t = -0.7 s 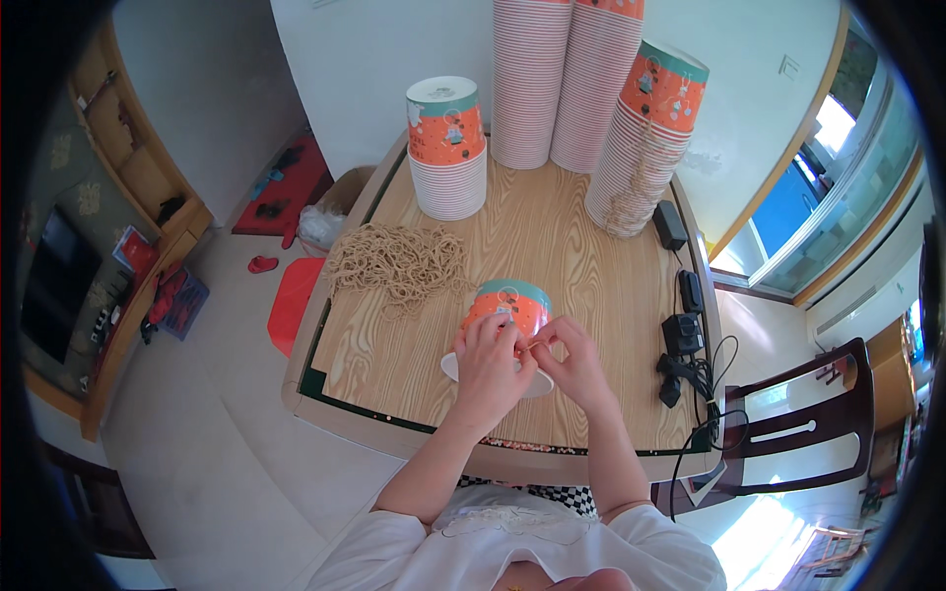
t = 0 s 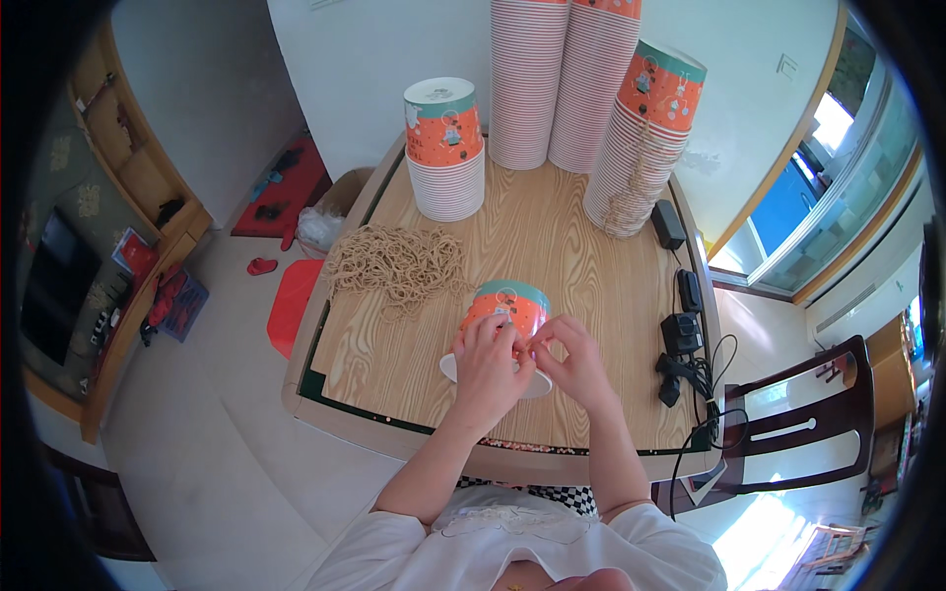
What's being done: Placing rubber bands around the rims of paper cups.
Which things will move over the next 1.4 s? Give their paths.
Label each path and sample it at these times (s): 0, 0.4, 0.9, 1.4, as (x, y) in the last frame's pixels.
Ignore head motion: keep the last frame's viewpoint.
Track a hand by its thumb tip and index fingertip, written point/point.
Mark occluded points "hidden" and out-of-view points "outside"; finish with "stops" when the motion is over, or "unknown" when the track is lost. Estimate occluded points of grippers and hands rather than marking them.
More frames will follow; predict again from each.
left hand: (522, 356)/(514, 348) (521, 357)/(513, 349) (519, 360)/(510, 352) (459, 335)/(452, 329)

